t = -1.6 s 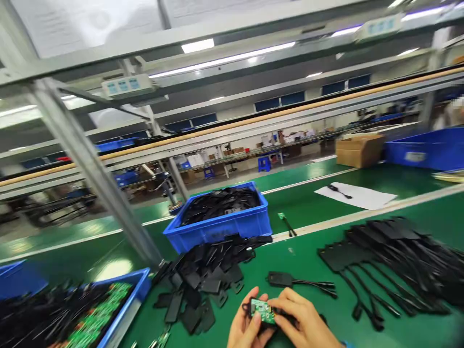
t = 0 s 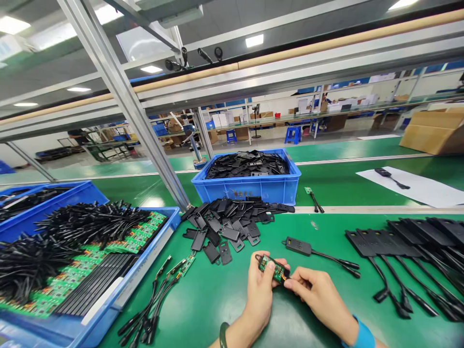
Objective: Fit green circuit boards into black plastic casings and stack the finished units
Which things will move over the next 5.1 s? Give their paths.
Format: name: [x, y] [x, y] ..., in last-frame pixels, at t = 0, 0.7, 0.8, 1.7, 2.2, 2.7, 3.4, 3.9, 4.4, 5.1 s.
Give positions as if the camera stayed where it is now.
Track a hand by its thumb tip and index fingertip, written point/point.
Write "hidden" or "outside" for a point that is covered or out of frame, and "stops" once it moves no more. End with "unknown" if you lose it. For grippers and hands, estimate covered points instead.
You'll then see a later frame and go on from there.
green circuit board with cables: [276, 271] [272, 266] [274, 268] [282, 275] [282, 275] [281, 275] [280, 265] [287, 265] [259, 255] [278, 262]
black casing base: [270, 267] [269, 263] [275, 272] [280, 277] [280, 277] [279, 276] [279, 266] [285, 265] [258, 254] [275, 263]
black casing cover: hidden hidden hidden hidden hidden hidden hidden hidden [252, 233] [286, 262]
left hand: [272, 259]/[267, 257] [274, 258]/[271, 258] [281, 260]/[279, 262] [288, 279]/[294, 286] [288, 280]/[295, 285] [288, 278]/[292, 282] [283, 287]/[282, 255] [287, 271]/[272, 251] [257, 249]/[252, 244] [300, 295]/[290, 266]
right hand: [284, 280]/[295, 294] [279, 279]/[293, 294] [283, 274]/[292, 288] [292, 272]/[286, 273] [292, 272]/[286, 274] [291, 269]/[291, 278] [300, 235]/[297, 236] [293, 276]/[284, 257] [257, 231]/[258, 229] [289, 255]/[285, 246]

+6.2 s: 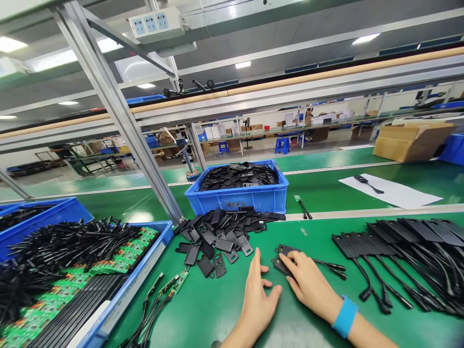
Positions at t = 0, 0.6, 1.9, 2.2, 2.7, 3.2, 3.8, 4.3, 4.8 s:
black casing cover: [283, 266] [290, 254] stops
green circuit board with cables: hidden hidden [279, 264] [276, 266] [272, 279] [272, 273] [265, 277] stops
black casing base: hidden hidden [242, 270] [247, 281] [263, 278] [266, 271] stops
left hand: [277, 288]/[259, 252] [201, 290]/[206, 273] [233, 254]/[237, 237] [251, 290]/[243, 266] [281, 296]/[272, 271] [277, 279]/[271, 261] [265, 266]/[262, 264] stops
right hand: [292, 275]/[278, 255] [290, 264]/[290, 243] [286, 268]/[279, 262] [288, 269]/[285, 266] [285, 284]/[282, 281] [285, 282]/[280, 276] [275, 291]/[287, 308] [274, 288]/[285, 309] [273, 286]/[289, 307]

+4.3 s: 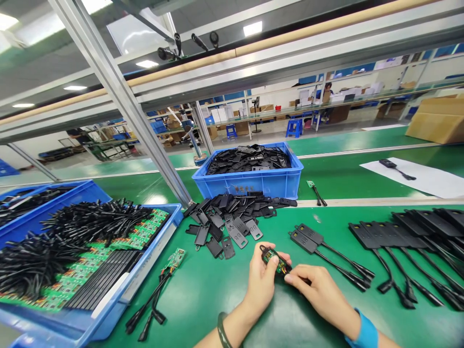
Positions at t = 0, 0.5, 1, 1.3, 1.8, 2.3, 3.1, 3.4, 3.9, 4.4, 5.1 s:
green circuit board with cables: [276, 262] [276, 262] [283, 269] [284, 272] [284, 273] [282, 269] [278, 259] [279, 259] [288, 268] [287, 267] hidden
black casing base: [273, 259] [273, 259] [281, 270] [281, 273] [283, 273] [281, 270] [279, 257] [277, 259] [282, 267] [282, 266] hidden
black casing cover: hidden hidden hidden hidden hidden hidden [269, 221] [293, 244] [288, 266] [287, 265] [285, 253]
left hand: [278, 255]/[274, 250] [276, 256]/[273, 251] [291, 273]/[295, 267] [290, 276]/[297, 273] [289, 280]/[298, 278] [291, 266]/[289, 263] [293, 272]/[288, 255] [296, 278]/[288, 258] [306, 296]/[300, 264] [305, 284]/[298, 267] [288, 292]/[280, 242]
right hand: [284, 274]/[295, 294] [283, 272]/[299, 292] [293, 268]/[286, 266] [293, 270]/[289, 270] [293, 268]/[290, 273] [317, 218]/[317, 223] [273, 224]/[277, 227] [298, 238]/[296, 234] [289, 253]/[290, 252] [291, 248]/[291, 259] [288, 261]/[280, 238]

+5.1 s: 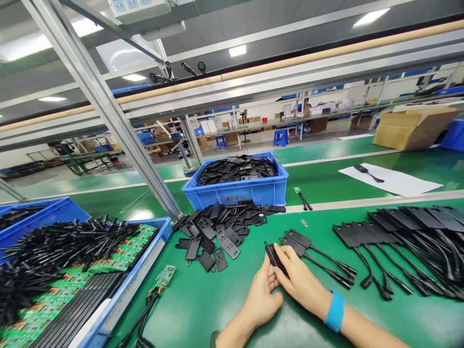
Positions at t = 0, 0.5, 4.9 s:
black casing cover: [276, 260] [286, 252] [286, 259]
left hand: [281, 299]/[271, 249] [264, 262]/[249, 236] unknown
right hand: [279, 267]/[271, 245] [287, 261]/[291, 235] unknown

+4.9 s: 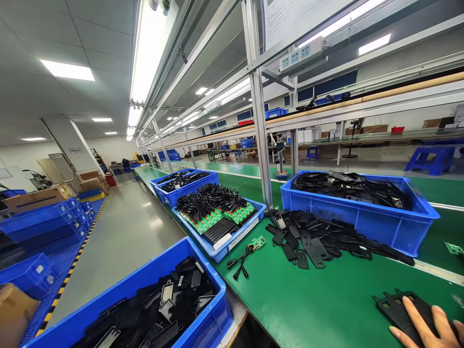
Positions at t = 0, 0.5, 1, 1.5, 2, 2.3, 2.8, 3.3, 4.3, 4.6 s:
green circuit board with cables: [258, 243] [258, 243] [255, 242] [373, 295] [357, 293] [358, 290] [355, 294] [350, 298] [352, 303] [350, 298]
black casing base: hidden hidden [302, 258] [302, 257] [337, 283] [359, 282] [351, 281] [349, 284] stops

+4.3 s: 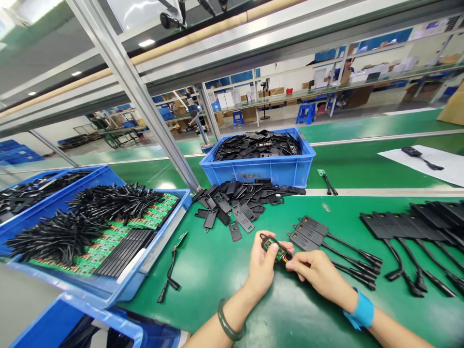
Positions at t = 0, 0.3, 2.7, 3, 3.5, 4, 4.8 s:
green circuit board with cables: [276, 250] [275, 246] hidden [265, 234] [278, 240] [288, 254] hidden
black casing base: [273, 247] [273, 244] hidden [264, 235] [275, 242] [283, 250] hidden
black casing cover: hidden hidden hidden hidden [294, 236] [289, 250] [291, 246]
right hand: [284, 261]/[300, 280] [282, 259]/[298, 274] [278, 231]/[276, 225] [275, 203]/[272, 203] [302, 231]/[299, 227] [292, 242]/[295, 239] [293, 255]/[285, 232]

